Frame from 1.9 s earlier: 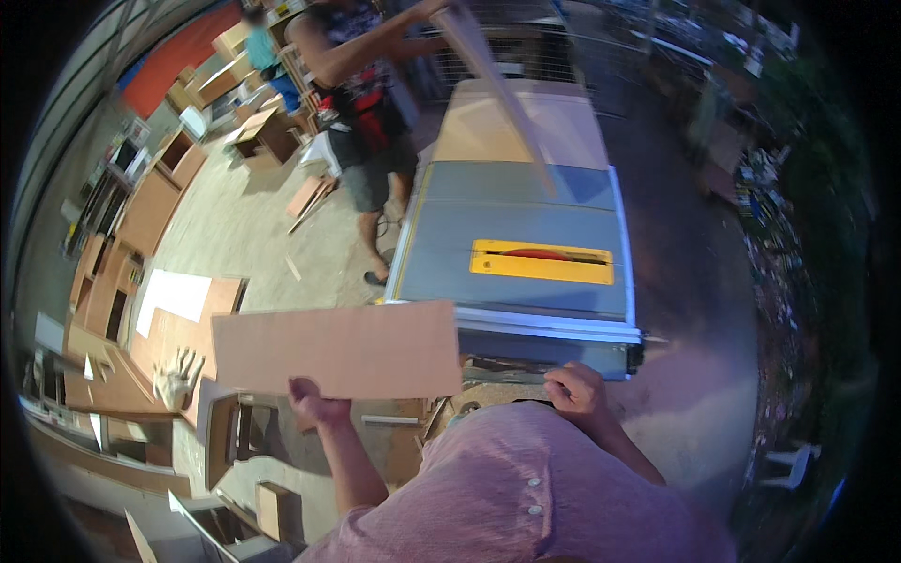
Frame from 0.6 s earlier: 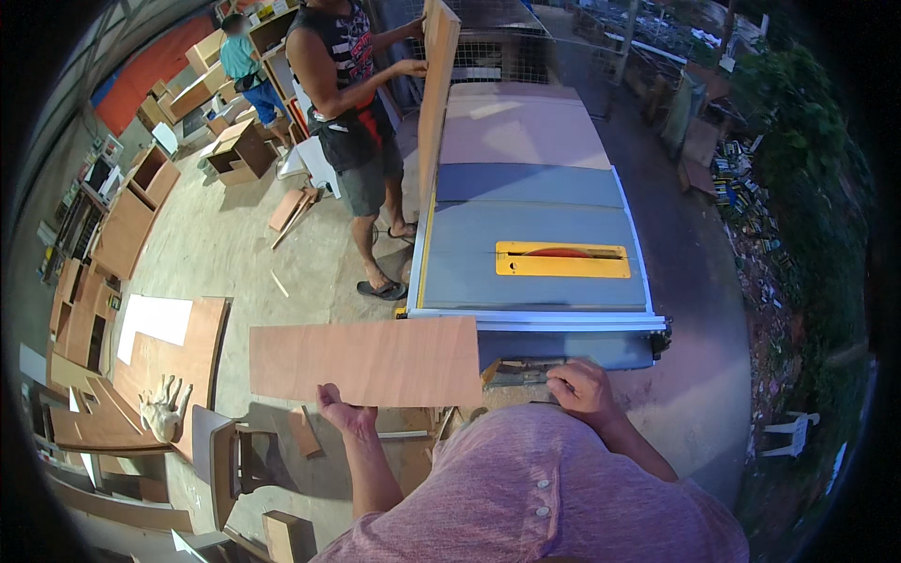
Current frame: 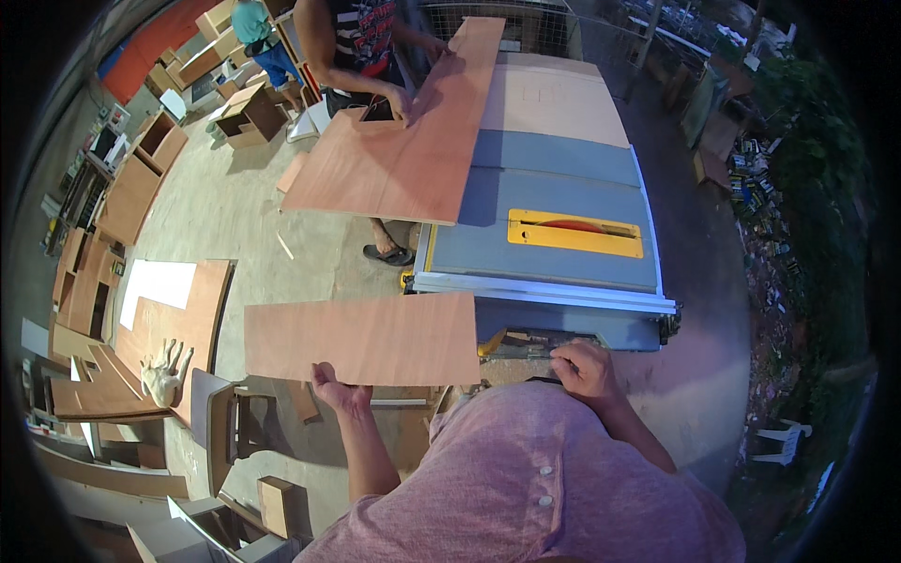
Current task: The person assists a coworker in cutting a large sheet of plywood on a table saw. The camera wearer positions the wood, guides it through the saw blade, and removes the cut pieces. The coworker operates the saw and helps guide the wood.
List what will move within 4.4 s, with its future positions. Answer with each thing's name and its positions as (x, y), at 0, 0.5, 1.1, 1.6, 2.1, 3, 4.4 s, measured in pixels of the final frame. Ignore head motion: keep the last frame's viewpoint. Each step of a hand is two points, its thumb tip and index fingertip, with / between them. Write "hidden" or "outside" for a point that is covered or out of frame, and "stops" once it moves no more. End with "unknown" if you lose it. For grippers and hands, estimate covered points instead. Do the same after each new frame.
rectangular plywood board: (363, 339) (370, 354) (426, 389) (446, 459) (247, 454) (195, 404) hidden
left hand: (313, 364)/(327, 338) (320, 376)/(336, 352) (388, 426)/(394, 386) (404, 499)/(408, 458) (377, 532)/(390, 520) (356, 560)/outside (357, 541)/(359, 544)
right hand: (558, 361)/(561, 356) (567, 368)/(569, 363) (601, 361)/(566, 344) (560, 413)/(525, 401) (309, 449)/(299, 427) (195, 371)/(200, 372) (581, 527)/(582, 528)

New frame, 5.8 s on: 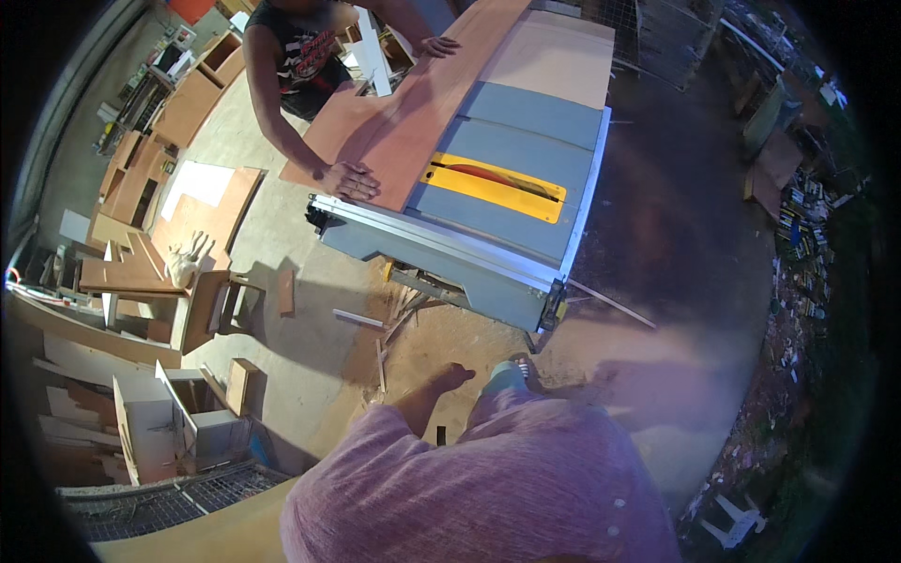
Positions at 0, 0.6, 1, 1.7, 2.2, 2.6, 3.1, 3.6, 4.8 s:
left hand: (474, 375)/(462, 379) (514, 451)/(503, 464) (531, 410)/(520, 414) (552, 452)/(537, 459) (561, 422)/(548, 427) (568, 434)/(554, 443) (566, 384)/(552, 393) (548, 402)/(535, 412) (550, 398)/(536, 408)
right hand: (623, 461)/(624, 459) (684, 349)/(685, 342) (687, 293)/(685, 285) (686, 328)/(683, 319) (684, 332)/(680, 325) (691, 346)/(689, 342) (681, 341)/(682, 337) (672, 336)/(673, 332) (681, 329)/(679, 330)

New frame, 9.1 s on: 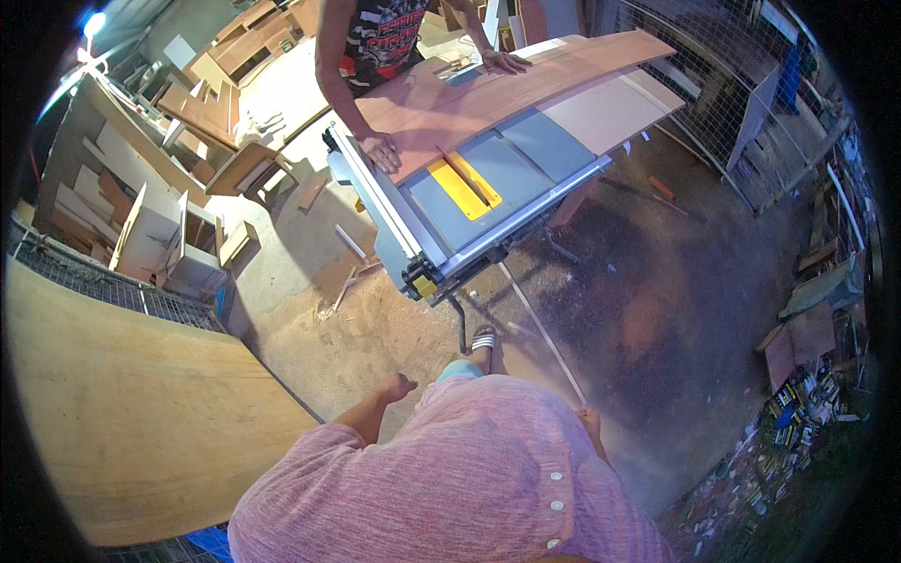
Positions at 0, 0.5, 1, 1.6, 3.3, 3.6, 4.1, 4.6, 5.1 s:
left hand: (417, 385)/(407, 387) (406, 379)/(395, 383) (401, 343)/(392, 349) (423, 373)/(412, 375) (419, 384)/(414, 383) (417, 382)/(414, 382) (424, 382)/(411, 383) stops
right hand: (577, 413)/(578, 414) (576, 408)/(577, 409) (575, 409)/(578, 402) (573, 417)/(576, 413) (576, 418)/(579, 414) (576, 418)/(580, 413) (574, 417)/(578, 413) (574, 416)/(579, 411) (572, 400)/(577, 393)

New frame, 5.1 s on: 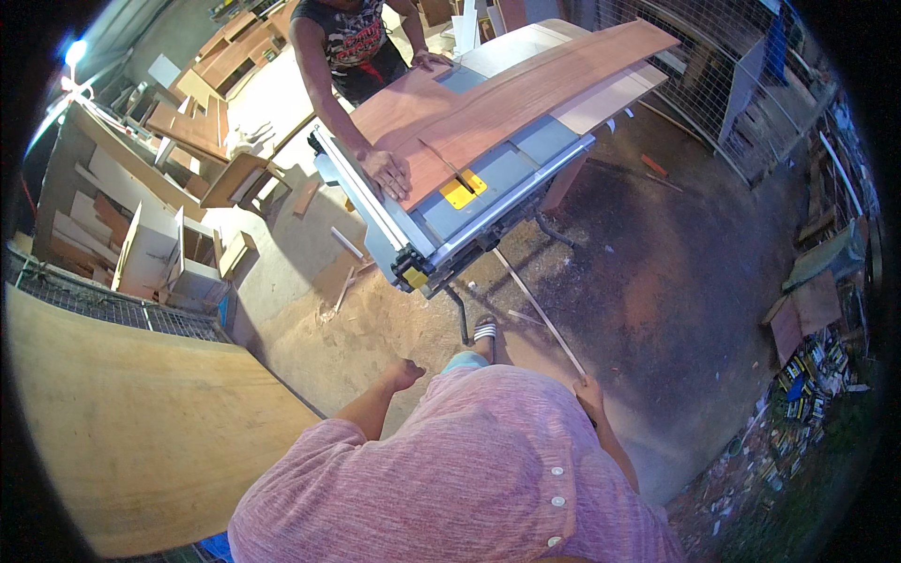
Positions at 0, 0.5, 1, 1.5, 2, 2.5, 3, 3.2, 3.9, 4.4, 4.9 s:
left hand: (428, 372)/(417, 373) (429, 357)/(422, 360) (431, 360)/(423, 362) (438, 334)/(437, 337) (406, 237)/(404, 237) (422, 203)/(417, 204) (425, 207)/(418, 211) (426, 208)/(418, 212) (427, 209)/(419, 213) (415, 207)/(411, 199) (415, 206)/(411, 198)
right hand: (577, 384)/(581, 377) (556, 347)/(559, 336) (496, 288)/(495, 282) (479, 266)/(478, 264) (475, 266)/(474, 267) (473, 277)/(473, 278) (469, 263)/(468, 264) (464, 253)/(463, 255) (459, 247)/(459, 250) stops

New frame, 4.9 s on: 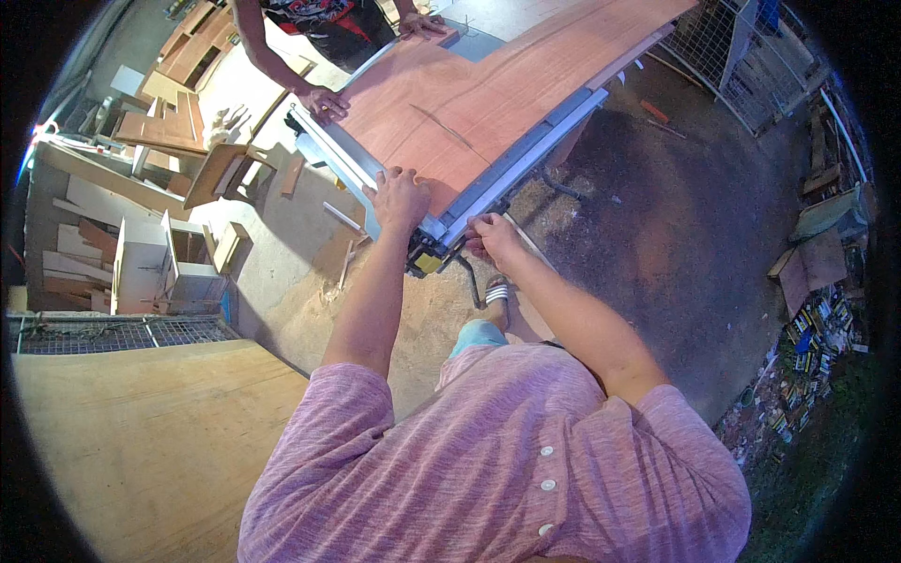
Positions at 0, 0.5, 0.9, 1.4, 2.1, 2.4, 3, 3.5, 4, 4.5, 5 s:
large L-shaped plywood sheet: (467, 87) (469, 91) (473, 90) (476, 92) (484, 93) (484, 92) (492, 97) (502, 108) (510, 104) (515, 106) (520, 106)
left hand: (419, 183)/(413, 174) (423, 187)/(415, 175) (427, 191)/(418, 177) (433, 195)/(423, 184) (458, 231)/(476, 236) (464, 211)/(485, 210) (472, 216)/(486, 211) (457, 223)/(460, 217) (451, 221)/(451, 218) (458, 236)/(458, 231) (466, 236)/(466, 231)
right hand: (471, 218)/(474, 224) (477, 213)/(479, 221) (477, 214)/(478, 222) (483, 207)/(484, 216) (597, 166)/(587, 175) (631, 148)/(622, 158) (667, 97)/(663, 113) (641, 53)/(632, 61) (648, 47)/(639, 50) (648, 53)/(640, 53) (654, 56)/(646, 56)

